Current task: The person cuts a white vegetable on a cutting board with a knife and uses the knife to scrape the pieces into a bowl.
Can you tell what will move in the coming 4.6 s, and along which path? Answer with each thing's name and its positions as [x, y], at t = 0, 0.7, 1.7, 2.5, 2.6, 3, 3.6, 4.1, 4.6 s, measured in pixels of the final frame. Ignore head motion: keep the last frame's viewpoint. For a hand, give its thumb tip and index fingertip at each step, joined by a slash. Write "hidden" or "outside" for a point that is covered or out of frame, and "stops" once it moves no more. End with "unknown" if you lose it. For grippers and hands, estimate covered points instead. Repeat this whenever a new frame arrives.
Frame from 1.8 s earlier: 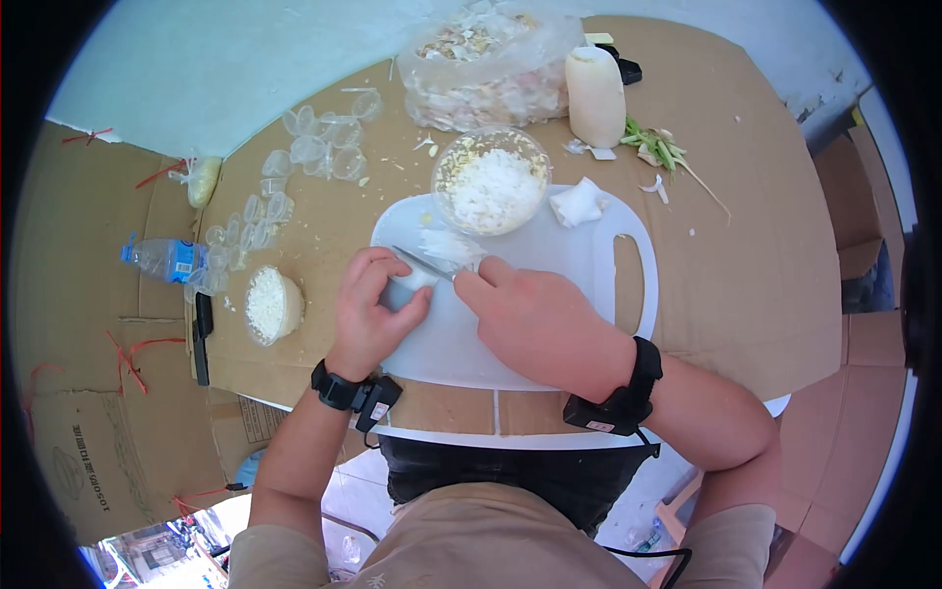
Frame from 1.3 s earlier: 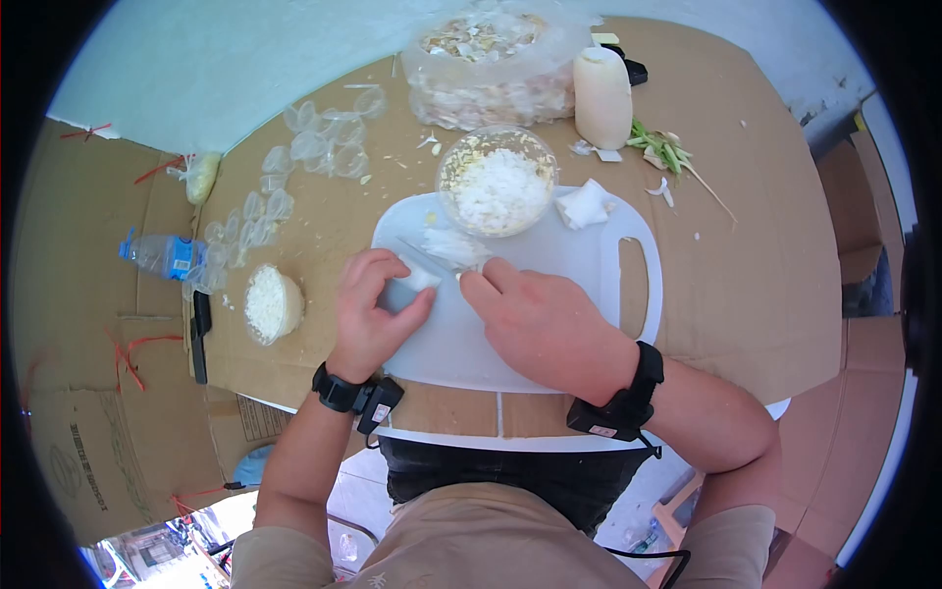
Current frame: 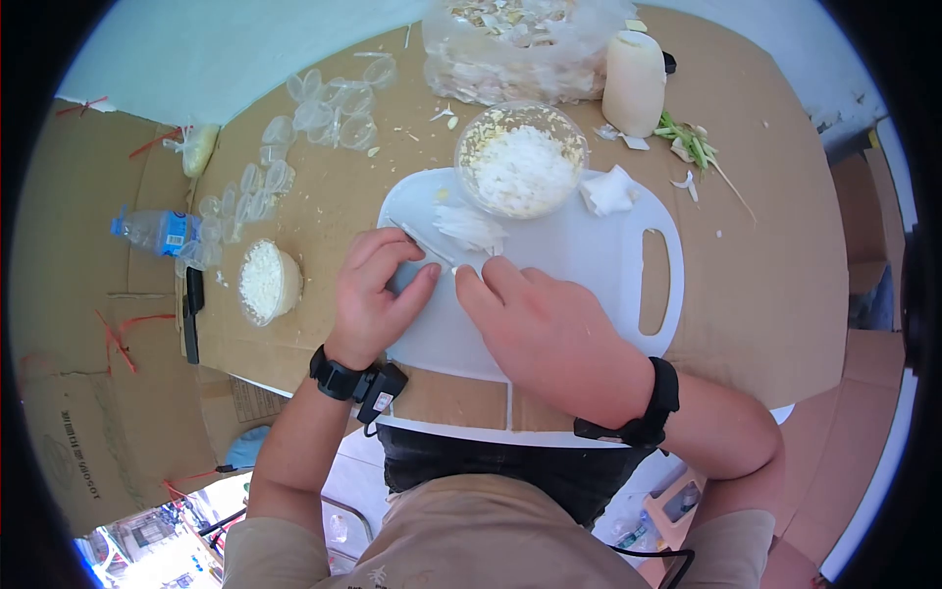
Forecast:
right hand: [498, 323]/[484, 295] [506, 326]/[478, 290] [495, 317]/[474, 288] [510, 305]/[469, 273] [503, 306]/[480, 278] [505, 312]/[464, 277] [496, 315]/[463, 278] [502, 300]/[484, 277] [491, 316]/[467, 285]

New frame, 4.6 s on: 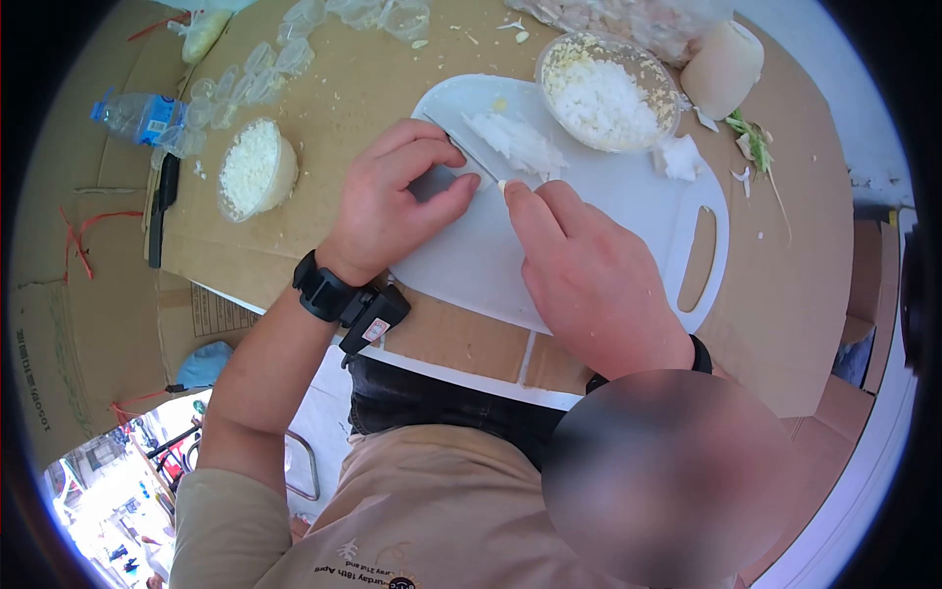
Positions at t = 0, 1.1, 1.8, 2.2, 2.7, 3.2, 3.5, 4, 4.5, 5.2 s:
small knife with cream handle: [493, 177] [513, 168] [492, 181] [492, 180] [506, 168] [488, 179] [489, 183] [490, 181] [504, 180] [489, 178]
right hand: [540, 250]/[525, 207] [553, 237]/[549, 214] [538, 254]/[529, 226] [536, 248]/[516, 207] [550, 237]/[544, 211] [536, 252]/[525, 222] [535, 255]/[520, 216] [537, 247]/[513, 205] [550, 249]/[538, 215] [538, 248]/[531, 226]

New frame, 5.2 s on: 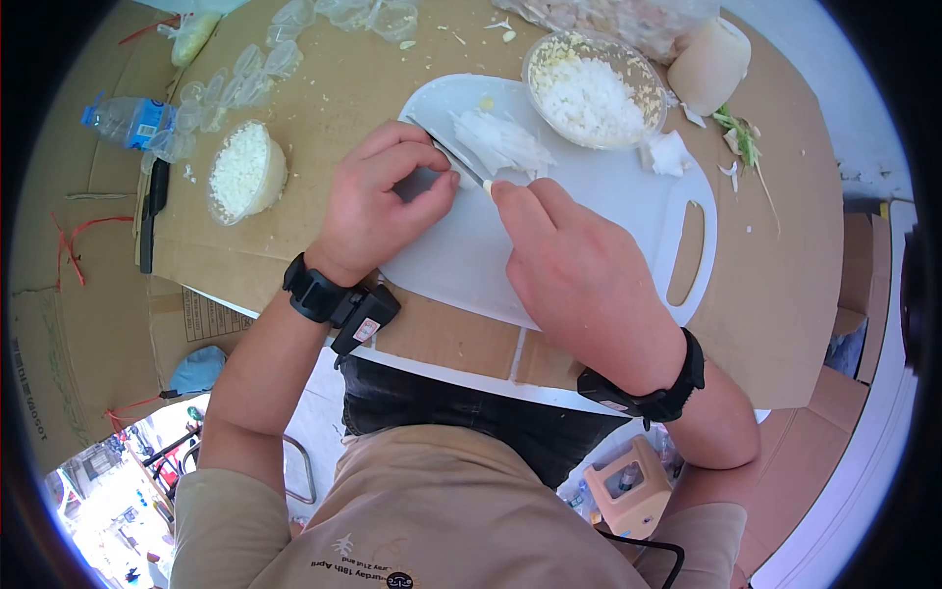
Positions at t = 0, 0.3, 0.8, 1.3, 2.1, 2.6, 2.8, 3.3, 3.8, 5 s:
small knife with cream handle: [477, 177] [478, 180] [474, 182] [498, 171] [478, 187] [479, 188] [478, 187] [477, 185] [488, 171] [484, 178]
right hand: [526, 245]/[519, 223] [527, 248]/[520, 226] [521, 249]/[500, 208] [541, 235]/[537, 207] [527, 262]/[508, 214] [526, 271]/[510, 216] unknown

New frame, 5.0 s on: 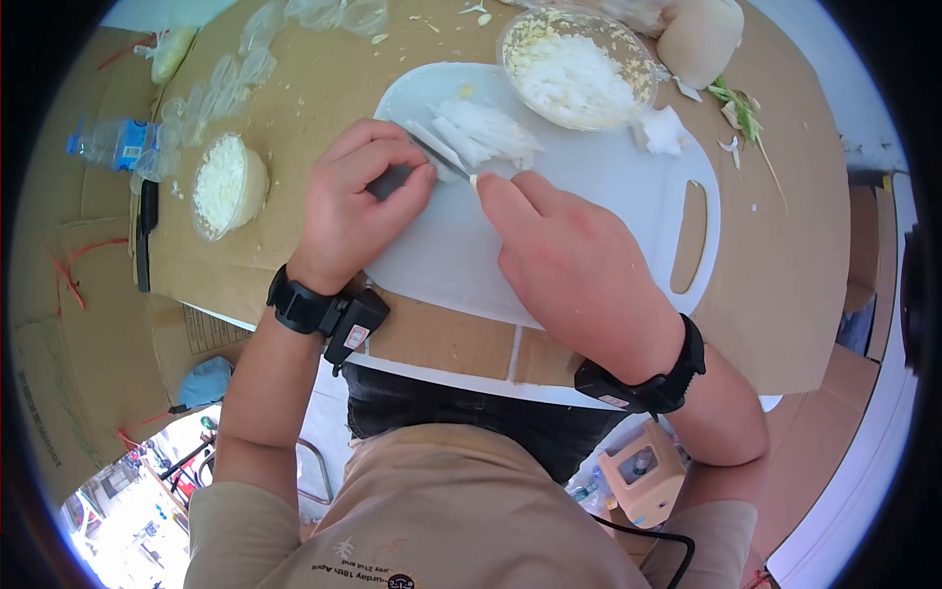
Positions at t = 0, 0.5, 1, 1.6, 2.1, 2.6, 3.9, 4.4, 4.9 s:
small knife with cream handle: [464, 171] [457, 169] [453, 173] [454, 173] [475, 165] [506, 165] [508, 174] [545, 136] [546, 136]
white radish piece: [440, 168] [434, 163] [435, 167] [438, 167] [430, 162] [419, 160] [419, 160] [419, 160] [428, 153]
left hand: [426, 174]/[420, 164] [419, 173]/[412, 161] [421, 170]/[413, 161] [423, 170]/[418, 160] [420, 169]/[412, 162] [400, 150]/[394, 138] [455, 137]/[471, 125] [384, 25]/[386, 22] [467, 172]/[445, 154]
right hand: [518, 237]/[509, 218] [520, 241]/[493, 199] [503, 244]/[496, 222] [505, 236]/[494, 213] [525, 231]/[525, 208] [555, 221]/[554, 200] [547, 235]/[547, 208] [576, 208]/[577, 184] [579, 206]/[579, 179]

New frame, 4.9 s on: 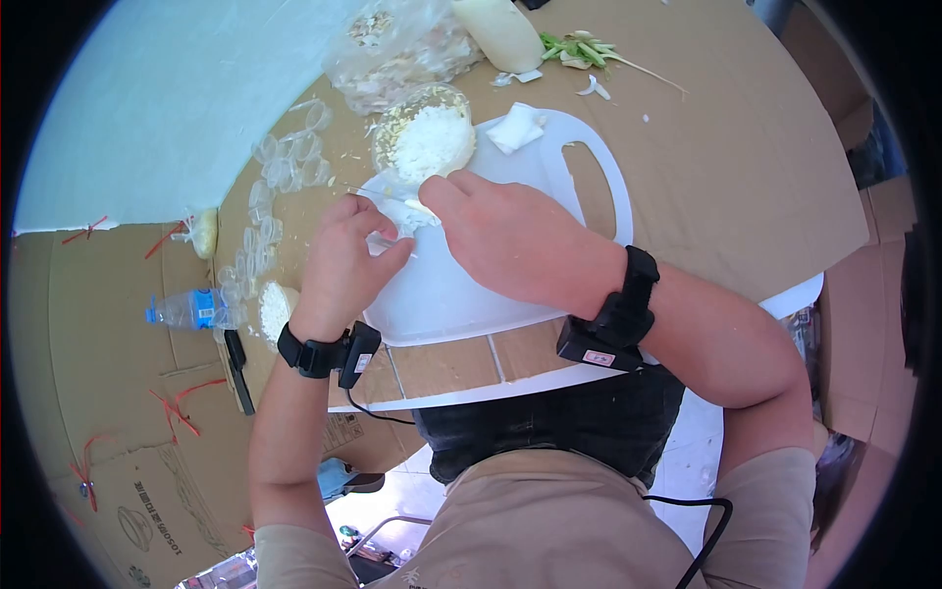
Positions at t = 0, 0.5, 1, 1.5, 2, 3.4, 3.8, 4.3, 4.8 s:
small knife with cream handle: [408, 202] [407, 203] [407, 202] [409, 216] [404, 239] [399, 260] stops
white radish piece: [386, 244] [382, 243] [387, 251] [387, 251] [385, 252] [387, 265] [386, 262] stops
left hand: [406, 245]/[388, 241] [396, 242]/[385, 238] [371, 232]/[365, 223] [372, 271]/[363, 249] [383, 269]/[375, 262] [388, 277]/[380, 262] [388, 272]/[379, 260] stops
right hand: [463, 228]/[448, 212] [461, 228]/[447, 212] [464, 227]/[450, 211] [460, 235]/[450, 223] [463, 262]/[445, 245] [443, 309]/[422, 273] stops

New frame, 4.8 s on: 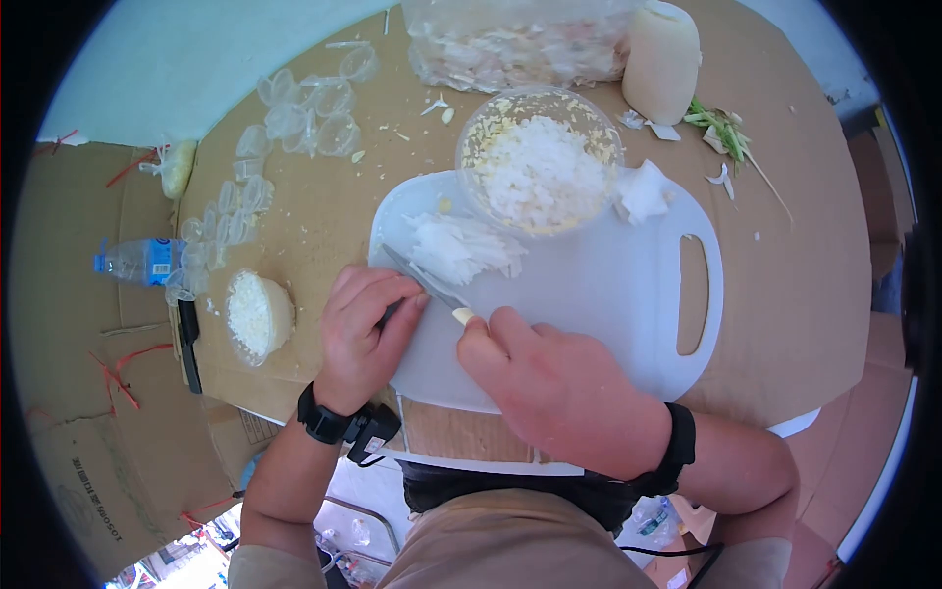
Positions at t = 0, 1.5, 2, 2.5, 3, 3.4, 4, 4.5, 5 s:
small knife with cream handle: [452, 303] [472, 313] [452, 309] [447, 310] [450, 310] [444, 299] [462, 305] [459, 306] [446, 303]
right hand: [503, 380]/[488, 349] [536, 376]/[525, 360] [516, 366]/[511, 355] [514, 372]/[504, 359] [517, 370]/[507, 361] [511, 358]/[496, 342] [534, 350]/[508, 331] [532, 352]/[502, 328] [523, 349]/[492, 321]

